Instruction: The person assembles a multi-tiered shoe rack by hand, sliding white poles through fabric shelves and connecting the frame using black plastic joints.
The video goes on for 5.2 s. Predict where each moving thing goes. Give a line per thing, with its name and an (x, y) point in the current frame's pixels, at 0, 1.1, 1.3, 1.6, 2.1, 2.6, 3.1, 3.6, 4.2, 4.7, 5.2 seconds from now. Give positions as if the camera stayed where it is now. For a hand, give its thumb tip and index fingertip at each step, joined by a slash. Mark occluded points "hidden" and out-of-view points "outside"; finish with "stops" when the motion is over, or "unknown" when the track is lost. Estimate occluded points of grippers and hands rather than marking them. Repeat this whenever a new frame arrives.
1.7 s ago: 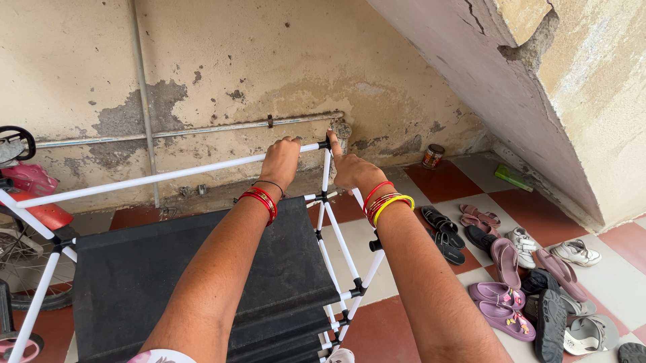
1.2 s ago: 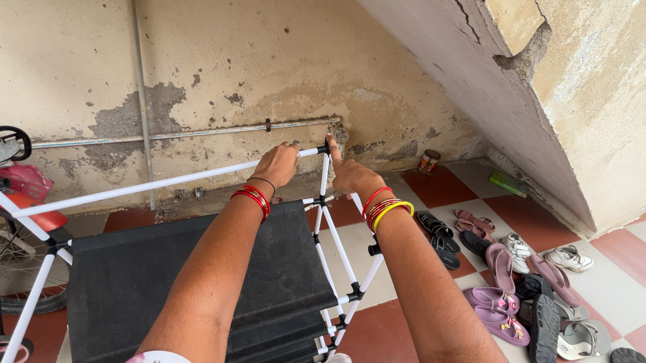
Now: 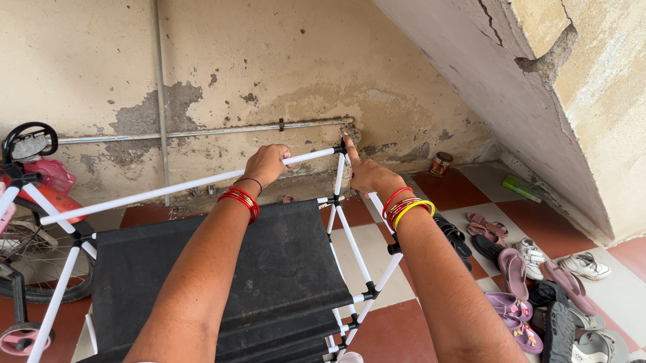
long white pole: (190, 186) (195, 177) (195, 179) (197, 177) (196, 169) (190, 165) (213, 208) (213, 258) (207, 275) (214, 258) (217, 239)
left hand: (281, 162)/(288, 162) (268, 168)/(279, 160) (268, 170)/(282, 162) (270, 169)/(279, 163) (265, 162)/(275, 160) (249, 167)/(259, 160) (274, 216)/(282, 209) (271, 265)/(280, 256) (228, 290)/(225, 264) (215, 321)/(202, 288) (208, 288)/(190, 257)
right hand: (365, 187)/(350, 134) (365, 189)/(350, 136) (364, 189)/(351, 137) (365, 189)/(350, 137) (367, 187)/(353, 137) (369, 189)/(352, 134) (357, 185)/(355, 134) (281, 234)/(285, 211) (251, 283)/(253, 262) (269, 263)/(268, 249) (267, 248)/(264, 237)

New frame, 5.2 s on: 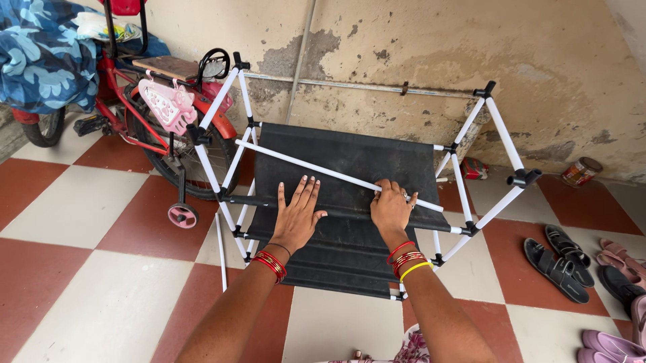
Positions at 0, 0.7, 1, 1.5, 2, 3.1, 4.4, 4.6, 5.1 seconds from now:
long white pole: (338, 175) (367, 159) (381, 145) (340, 109) (211, 90) (166, 263) (229, 270) stops
left hand: (327, 211)/(317, 182) (311, 218)/(300, 184) (312, 211)/(298, 178) (323, 219)/(323, 204) (289, 244)/(294, 229) (231, 342)/(218, 327) (205, 322)/(210, 316) (197, 325)/(202, 319) (192, 325)/(198, 318)
right hand: (380, 195)/(378, 185) (412, 168)/(399, 154) (418, 155)/(407, 136) (360, 163)/(363, 154) (258, 172)/(259, 153) (232, 323)/(223, 321) (250, 334)/(250, 329) (247, 337)/(248, 322) (245, 343)/(243, 329)

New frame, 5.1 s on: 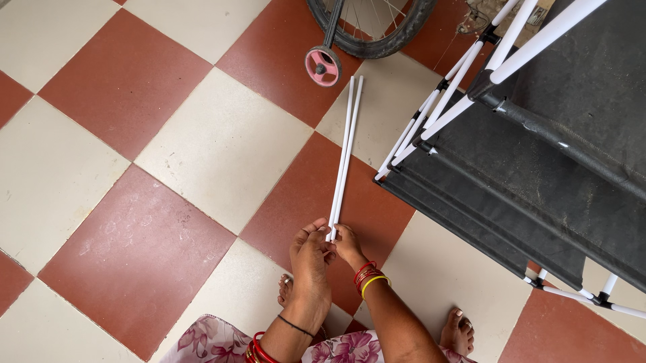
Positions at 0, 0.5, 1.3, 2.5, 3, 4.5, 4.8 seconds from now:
left hand: (322, 232)/(328, 224) (331, 230)/(337, 218) (406, 229)/(389, 185) (578, 105)/(531, 35) (606, 56)/(544, 30) outside/(598, 15) outside/(603, 15)
right hand: (334, 241)/(334, 225) (335, 228)/(334, 216) (398, 207)/(407, 172) (555, 21)/outside (534, 112)/(565, 63) outside outside

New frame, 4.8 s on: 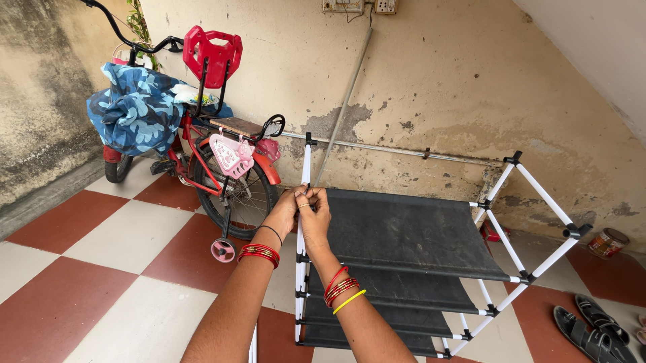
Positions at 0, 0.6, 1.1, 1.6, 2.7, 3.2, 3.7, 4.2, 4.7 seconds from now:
short white pole: (306, 165) (307, 167) (306, 167) (296, 174) (299, 175) (292, 176) stops
left hand: (303, 184)/(309, 194) (303, 186)/(308, 194) (303, 183)/(308, 194) (290, 185)/(295, 198) (290, 201)/(282, 206) (272, 194)/(277, 211) (284, 197)/(272, 206) (273, 195)/(281, 209) (272, 194)/(267, 214)
right hand: (300, 194)/(305, 200) (301, 194)/(304, 201) (303, 195)/(302, 204) (308, 195)/(306, 200) (300, 187)/(302, 192) (299, 189)/(292, 192) stops

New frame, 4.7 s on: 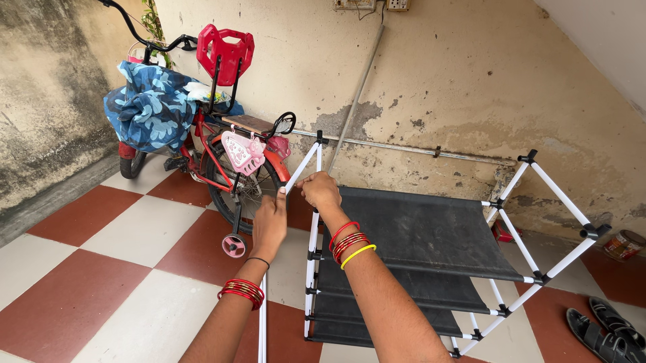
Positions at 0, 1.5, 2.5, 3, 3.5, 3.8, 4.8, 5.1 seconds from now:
short white pole: (300, 170) (297, 171) (299, 171) (297, 172) (287, 169) (277, 168) (267, 211) (270, 234)
left hand: (282, 189)/(276, 209) (285, 195)/(275, 204) (279, 192)/(279, 206) (283, 199)/(274, 204) (265, 198)/(273, 209) (262, 204)/(271, 214) (253, 261)/(268, 268) (246, 293)/(263, 300)
right hand: (308, 186)/(300, 187) (310, 183)/(301, 183) (308, 188)/(301, 184) (308, 186)/(301, 184) (309, 180)/(304, 179) (307, 169)/(302, 164) (258, 258)/(256, 256) (258, 280)/(259, 279)

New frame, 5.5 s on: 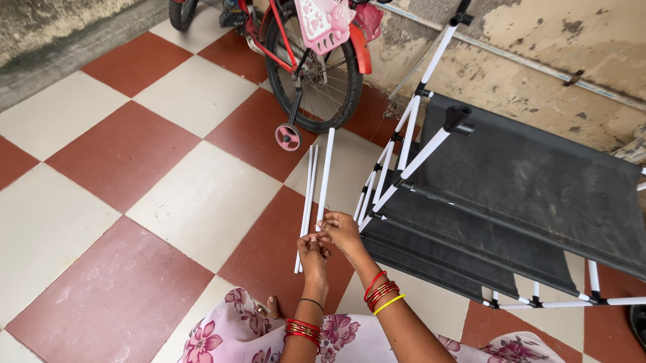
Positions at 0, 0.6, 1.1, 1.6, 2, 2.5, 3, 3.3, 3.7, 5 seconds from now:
short white pole: (326, 179) (318, 221) (308, 232) (303, 224) (305, 230) (305, 234) (305, 229) (299, 236) stops
left hand: (314, 238)/(318, 238) (301, 261)/(303, 258) (296, 265)/(297, 262) (295, 267)/(295, 264) (296, 268)/(295, 265) (295, 268)/(294, 265) (296, 261)/(294, 258) (302, 251)/(300, 245) (324, 222)/(321, 215) (480, 229)/(500, 200)
right hand: (320, 222)/(322, 219) (316, 250)/(319, 249) (307, 256)/(311, 254) (301, 249)/(304, 239) (297, 257)/(296, 253) (297, 264)/(298, 257) (297, 257)/(296, 250) (301, 236)/(297, 231) (330, 209)/(325, 204) (505, 232)/(530, 213)

